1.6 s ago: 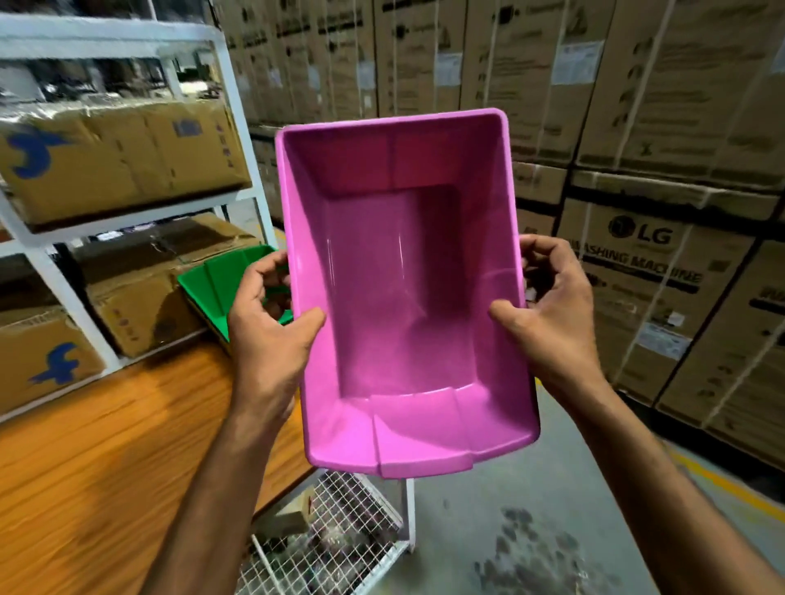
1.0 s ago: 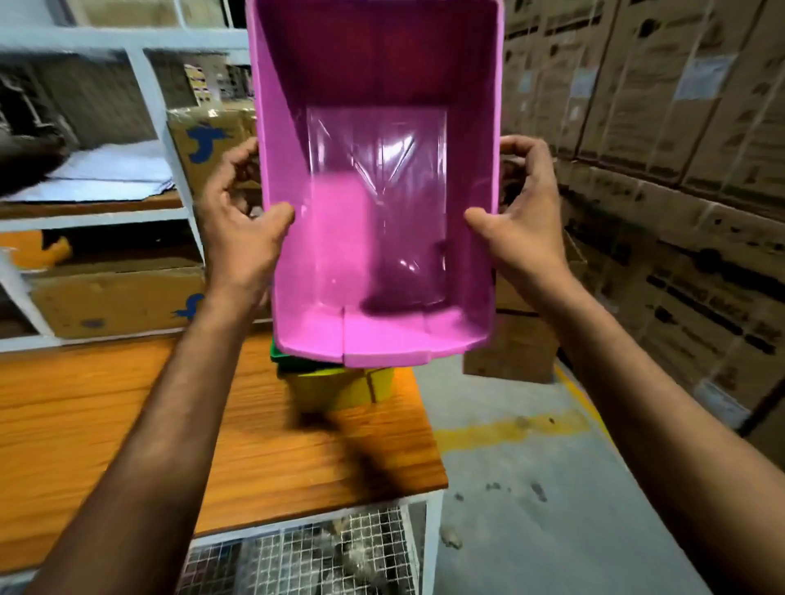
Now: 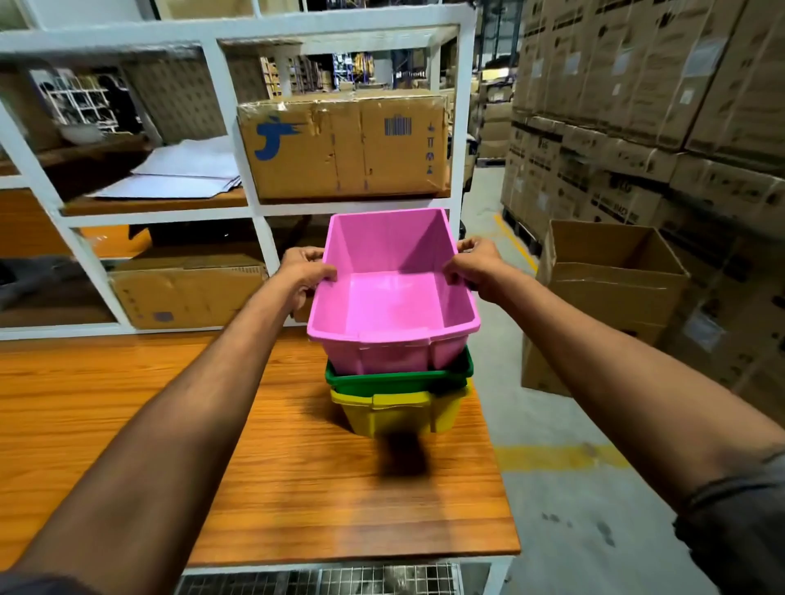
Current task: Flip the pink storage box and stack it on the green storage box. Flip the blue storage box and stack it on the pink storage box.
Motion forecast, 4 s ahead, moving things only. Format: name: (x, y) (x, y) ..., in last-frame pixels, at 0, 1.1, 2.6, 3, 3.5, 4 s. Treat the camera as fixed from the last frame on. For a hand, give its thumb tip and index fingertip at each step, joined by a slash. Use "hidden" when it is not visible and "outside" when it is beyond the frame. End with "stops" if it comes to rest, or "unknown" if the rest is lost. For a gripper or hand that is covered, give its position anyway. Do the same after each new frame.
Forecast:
pink storage box: (392, 288) (395, 310) hidden hidden hidden hidden
left hand: (334, 281)/(332, 260) (337, 279)/(322, 259) outside outside unknown
right hand: (456, 284)/(454, 263) (443, 286)/(459, 255) outside outside outside outside

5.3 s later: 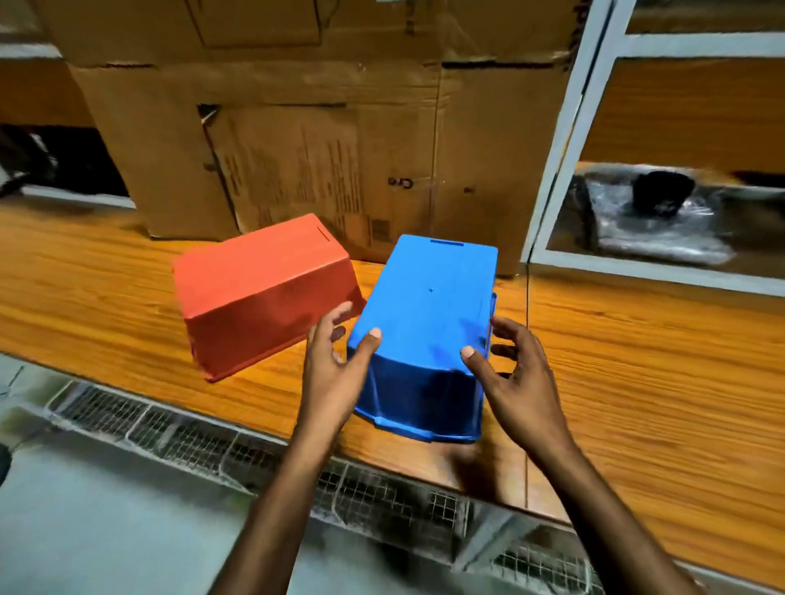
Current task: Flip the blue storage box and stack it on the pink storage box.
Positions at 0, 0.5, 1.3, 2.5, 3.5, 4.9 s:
blue storage box: (426, 334) (433, 331) (455, 259) (484, 326) (632, 493) hidden
left hand: (375, 332)/(357, 304) (374, 326)/(370, 307) (378, 255)/(370, 232) (396, 318)/(404, 286) (531, 423)/(549, 366) unknown
right hand: (467, 353)/(491, 321) (456, 355)/(475, 328) (542, 286)/(547, 261) (512, 329)/(540, 261) outside unknown

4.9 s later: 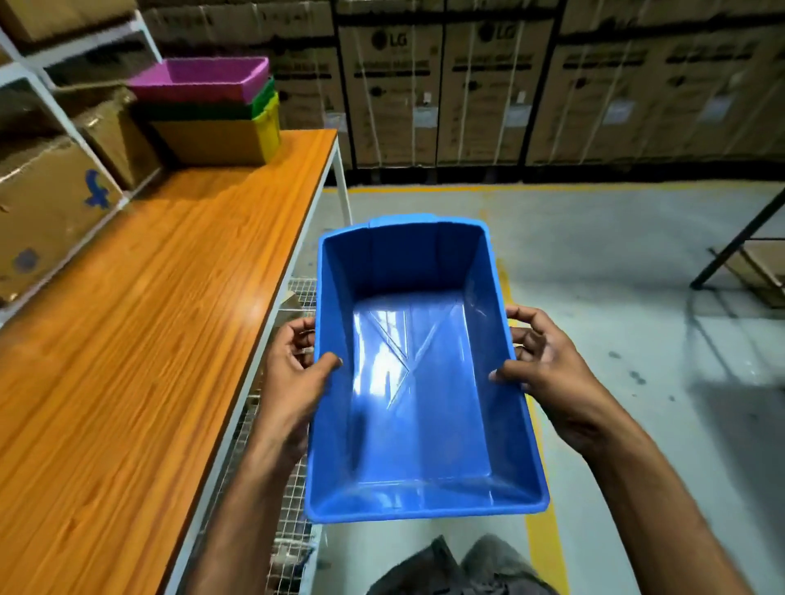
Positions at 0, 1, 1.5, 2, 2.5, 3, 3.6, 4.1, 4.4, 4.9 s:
blue storage box: (420, 368) (408, 132) (371, 79) (326, 27) outside (162, 15) (189, 75) (191, 92) stops
left hand: (336, 360)/(324, 324) (379, 119)/(367, 97) (346, 68)/(332, 57) (321, 6)/outside outside outside (170, 25)/(162, 31) (187, 56)/(183, 60) (191, 60)/(183, 65) (191, 50)/(171, 49)
right hand: (493, 380)/(493, 318) (454, 130)/(453, 97) (410, 59)/(403, 34) outside outside outside (217, 21)/(204, 17) (220, 42)/(207, 46) (221, 46)/(209, 49) (227, 29)/(215, 21)

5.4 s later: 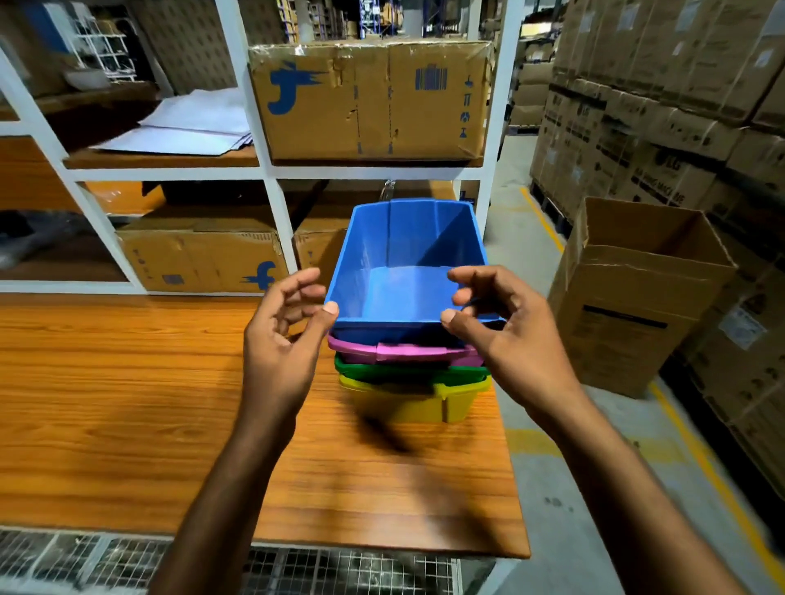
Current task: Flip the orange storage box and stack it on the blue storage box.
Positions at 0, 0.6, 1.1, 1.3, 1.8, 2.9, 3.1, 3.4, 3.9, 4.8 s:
left hand: (329, 305)/(314, 269) (208, 487)/(180, 447) outside outside outside outside outside outside outside outside
right hand: (451, 312)/(453, 277) (306, 482)/(297, 454) outside outside outside outside outside outside outside outside

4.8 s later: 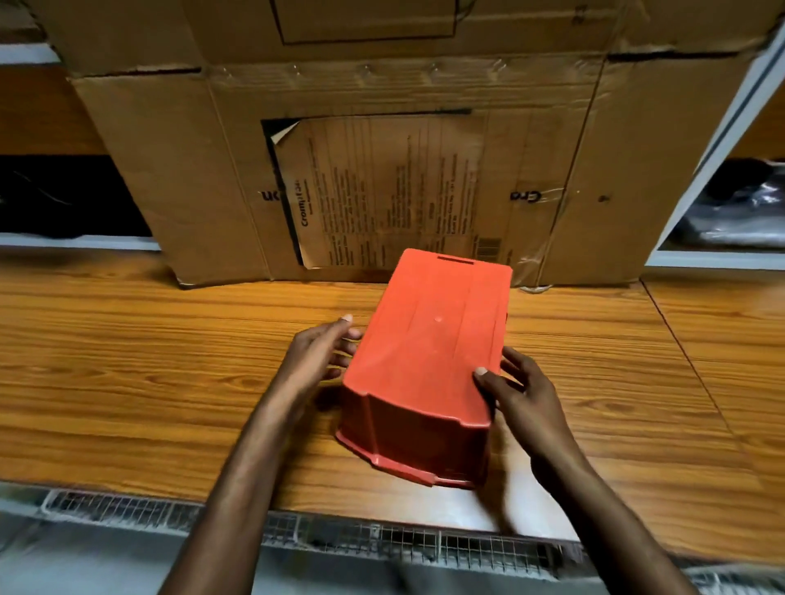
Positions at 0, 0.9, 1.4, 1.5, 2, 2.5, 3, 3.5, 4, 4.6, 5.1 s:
orange storage box: (427, 362) (517, 296) (506, 289) (506, 294) (570, 322) (712, 357) outside outside outside hidden hidden
left hand: (352, 319)/(366, 334) (405, 264)/(435, 260) (436, 322)/(428, 294) (438, 319)/(428, 288) (493, 326)/(481, 281) (645, 335)/(640, 294) outside outside outside unknown
right hand: (478, 370)/(495, 343) (696, 317)/(644, 256) (602, 353)/(616, 307) (606, 356)/(626, 297) (677, 372)/(711, 272) outside outside outside unknown

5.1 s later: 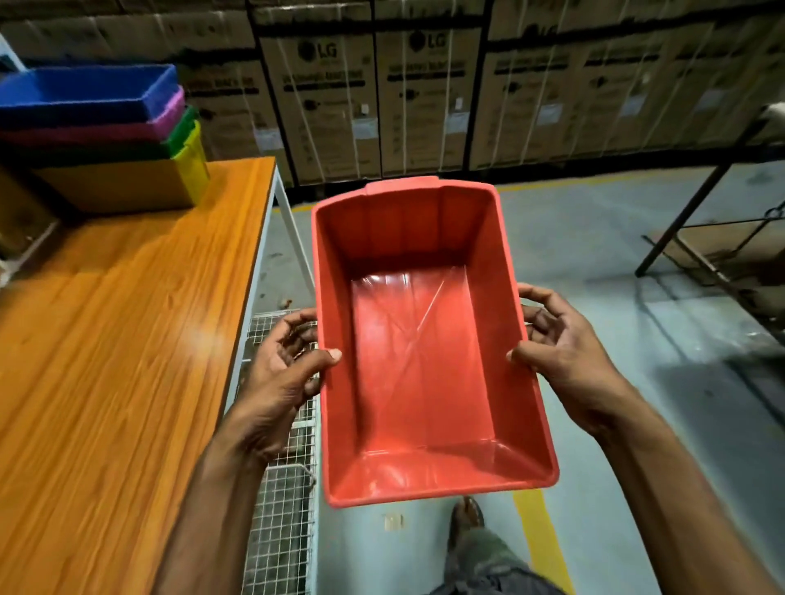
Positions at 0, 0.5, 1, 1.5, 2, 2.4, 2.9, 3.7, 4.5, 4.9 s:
orange storage box: (426, 341) (400, 169) (334, 86) (258, 20) outside outside outside outside outside outside
left hand: (343, 349)/(328, 307) (346, 166)/(339, 150) (291, 85)/(279, 74) (215, 16)/(204, 6) outside outside outside outside outside outside
right hand: (509, 350)/(504, 291) (450, 165)/(437, 139) (369, 83)/(357, 53) (287, 13)/outside outside outside outside outside outside outside

